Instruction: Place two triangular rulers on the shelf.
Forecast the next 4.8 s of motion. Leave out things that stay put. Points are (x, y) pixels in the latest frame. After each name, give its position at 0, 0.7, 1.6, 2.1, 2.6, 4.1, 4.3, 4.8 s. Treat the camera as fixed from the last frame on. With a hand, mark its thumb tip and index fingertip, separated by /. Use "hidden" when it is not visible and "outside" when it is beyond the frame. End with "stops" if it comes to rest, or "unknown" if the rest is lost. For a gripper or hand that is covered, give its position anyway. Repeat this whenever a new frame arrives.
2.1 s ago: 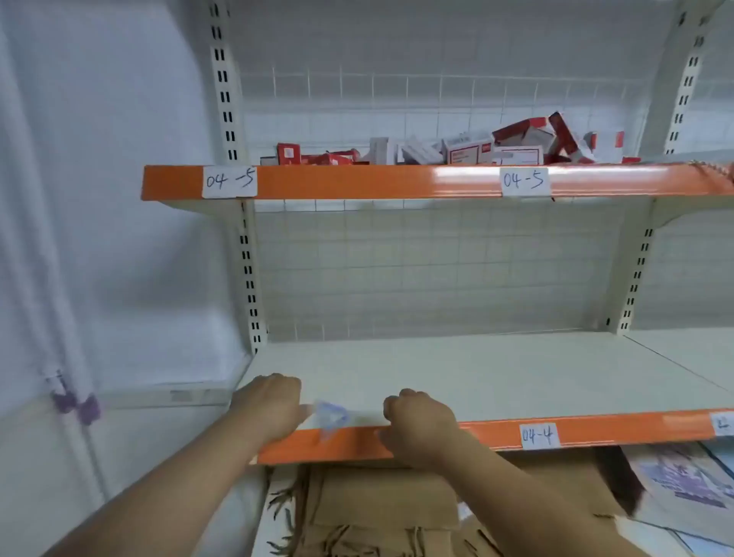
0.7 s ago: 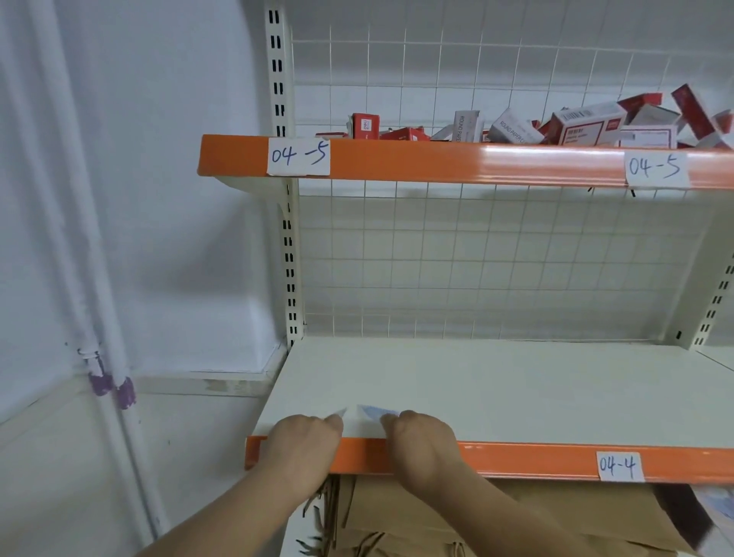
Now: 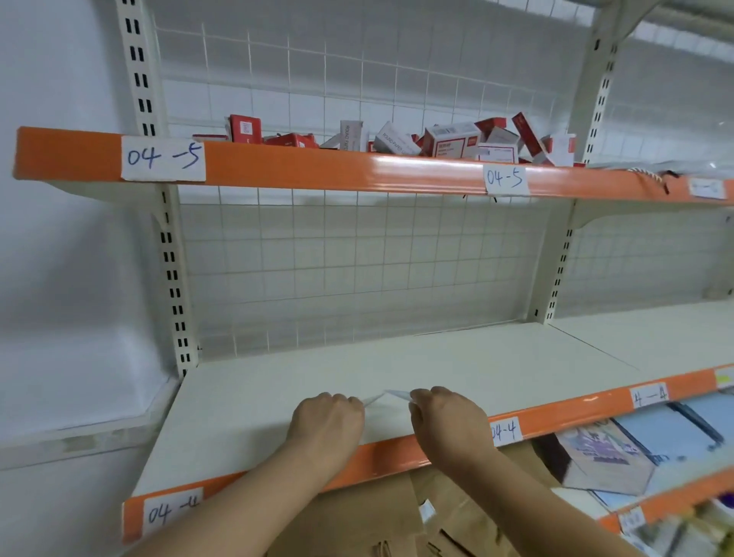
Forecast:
small blue-patterned triangular ruler: (400, 395) (534, 409) outside outside outside outside outside outside
clear grayish triangular ruler: (372, 400) (494, 403) outside outside outside outside outside outside
left hand: (333, 413)/(347, 403) (474, 411)/(474, 400) (728, 400)/(720, 393) outside outside outside outside outside
right hand: (421, 408)/(428, 416) (553, 414)/(559, 433) outside outside outside outside outside outside

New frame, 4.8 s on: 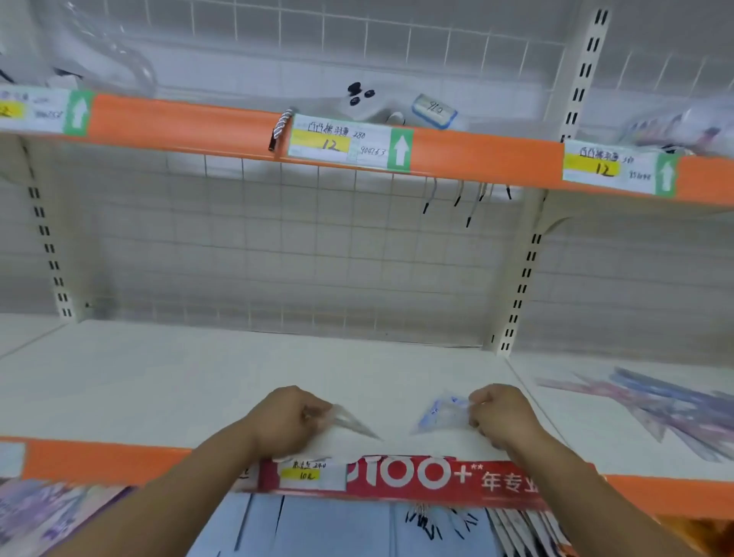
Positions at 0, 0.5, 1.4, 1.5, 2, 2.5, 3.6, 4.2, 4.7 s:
small blue-patterned triangular ruler: (445, 416) (429, 426) (422, 430) (421, 429) (420, 428) (409, 407) (381, 366) (380, 365) (390, 366)
clear grayish triangular ruler: (343, 421) (331, 426) stops
left hand: (330, 417)/(339, 411) (307, 423)/(318, 411) (252, 408)/(252, 393) (252, 408)/(252, 393) (254, 407)/(264, 388) (258, 404)/(268, 387) (275, 410)/(264, 399) stops
right hand: (478, 420)/(468, 414) (460, 423)/(462, 432) (428, 433)/(428, 428) (426, 433)/(428, 427) (422, 430)/(424, 421) (410, 417)/(417, 407) (389, 366)/(388, 363) (386, 363)/(382, 360) (330, 407)/(331, 415)

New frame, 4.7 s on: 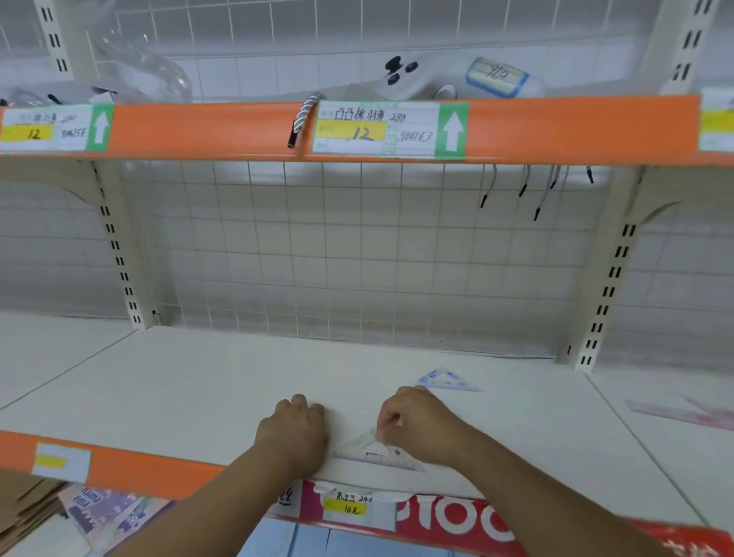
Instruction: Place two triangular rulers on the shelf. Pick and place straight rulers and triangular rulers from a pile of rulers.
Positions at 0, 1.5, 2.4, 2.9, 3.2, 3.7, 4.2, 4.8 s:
clear grayish triangular ruler: (376, 451) (359, 384) (356, 379) (365, 379) stops
left hand: (317, 425)/(311, 411) (315, 424)/(312, 414) (314, 426)/(314, 415) (314, 424)/(316, 412) (330, 415)/(327, 406) (379, 413)/(372, 405) (507, 433)/(488, 428) (691, 489)/(655, 478)
right hand: (377, 428)/(378, 437) (366, 383)/(372, 377) (362, 377)/(367, 371) (367, 421)/(380, 434) (378, 425)/(396, 441) (435, 430)/(454, 451) (566, 451)/(594, 474) outside

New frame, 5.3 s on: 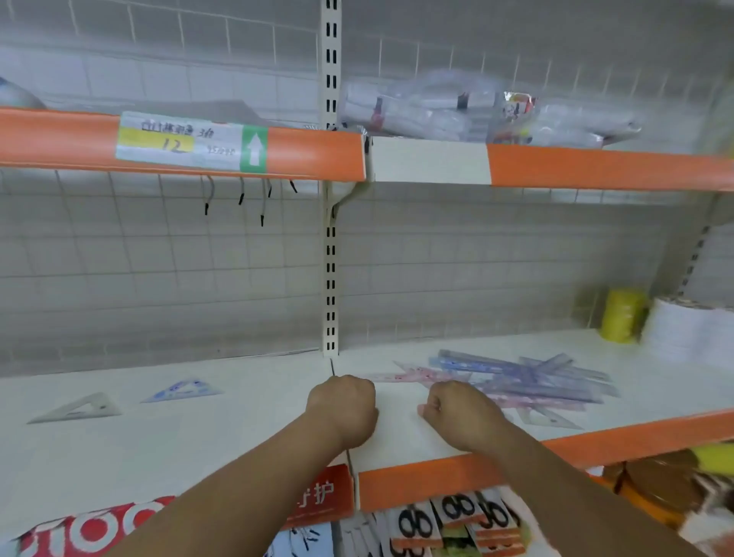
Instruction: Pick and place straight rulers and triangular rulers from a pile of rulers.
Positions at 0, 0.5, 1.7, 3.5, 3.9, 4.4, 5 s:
clear triangular ruler: hidden hidden (430, 368) (452, 366) (436, 379) (341, 408) (79, 520)
clear straight ruler: hidden hidden (543, 366) (532, 345) (515, 360) (424, 397) (227, 472)
left hand: (372, 399)/(359, 397) (455, 378)/(444, 372) (477, 407)/(442, 381) (441, 358)/(441, 372) (449, 393)/(417, 379) (346, 424)/(309, 399) (76, 556)/(48, 503)
right hand: (419, 402)/(433, 414) (503, 376)/(512, 385) (546, 372)/(541, 366) (539, 346)/(538, 356) (502, 367)/(521, 371) (418, 411)/(407, 385) (223, 496)/(229, 445)

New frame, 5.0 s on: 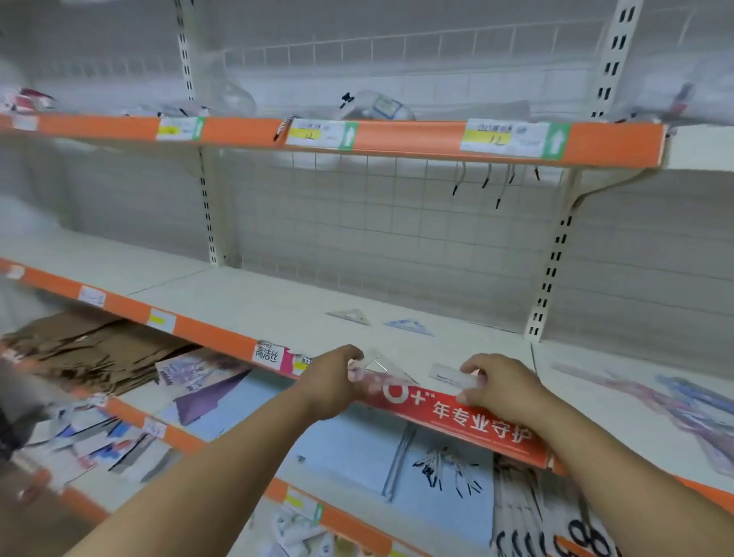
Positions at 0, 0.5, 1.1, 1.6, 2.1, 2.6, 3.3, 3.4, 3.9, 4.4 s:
clear triangular ruler: (376, 369) (313, 327) (288, 316) (280, 325) (277, 327) (274, 330) (266, 326) (264, 326) stops
clear straight ruler: (464, 380) (379, 329) (336, 326) (317, 338) (318, 338) (314, 341) (331, 347) stops
left hand: (379, 385)/(363, 352) (308, 337)/(300, 314) (277, 320)/(282, 302) (268, 328)/(277, 312) (269, 331)/(277, 322) (253, 326)/(263, 308) (237, 321)/(250, 309) stops
right hand: (455, 396)/(459, 367) (375, 343)/(381, 324) (331, 336)/(342, 322) (309, 346)/(322, 332) (310, 346)/(323, 333) (306, 341)/(324, 330) (260, 328)/(269, 323) (259, 329)/(264, 326) (258, 326)/(271, 312) (252, 331)/(279, 320)

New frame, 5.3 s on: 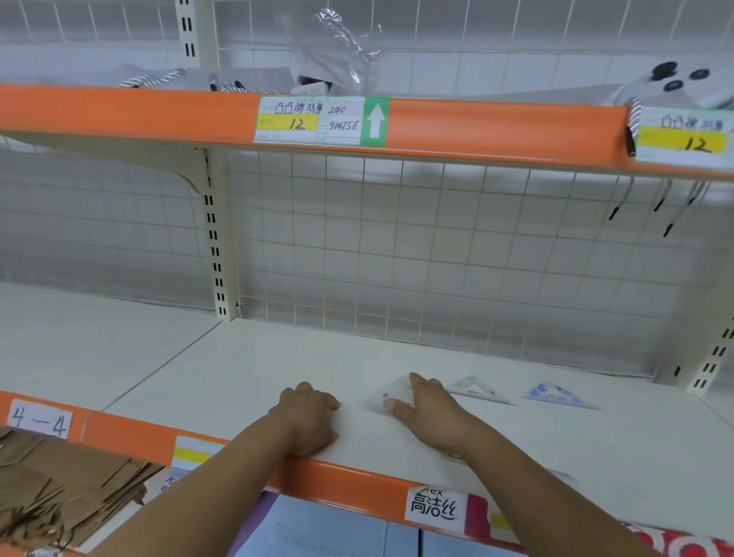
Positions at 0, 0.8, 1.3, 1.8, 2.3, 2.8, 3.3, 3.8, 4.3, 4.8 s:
clear triangular ruler: (396, 395) (468, 384) (466, 384) (475, 385) (482, 387) stops
clear straight ruler: (556, 478) (556, 478) (556, 478) (556, 478) (530, 468) (507, 470) (490, 446) (421, 399) (394, 371) (369, 361)
left hand: (337, 429)/(337, 397) (368, 429)/(363, 395) (371, 428)/(364, 395) (372, 429)/(365, 397) (391, 431)/(383, 398) (384, 437)/(378, 401) (374, 441)/(369, 404) (348, 434)/(341, 406) (341, 426)/(332, 404) (334, 426)/(324, 400)
right hand: (387, 396)/(402, 379) (463, 384)/(479, 373) (462, 385)/(471, 378) (475, 385)/(479, 373) (505, 480)/(503, 455) (499, 469)/(496, 460) (496, 432)/(479, 440) (416, 408)/(414, 404) (406, 374)/(400, 382) (390, 365)/(375, 374)

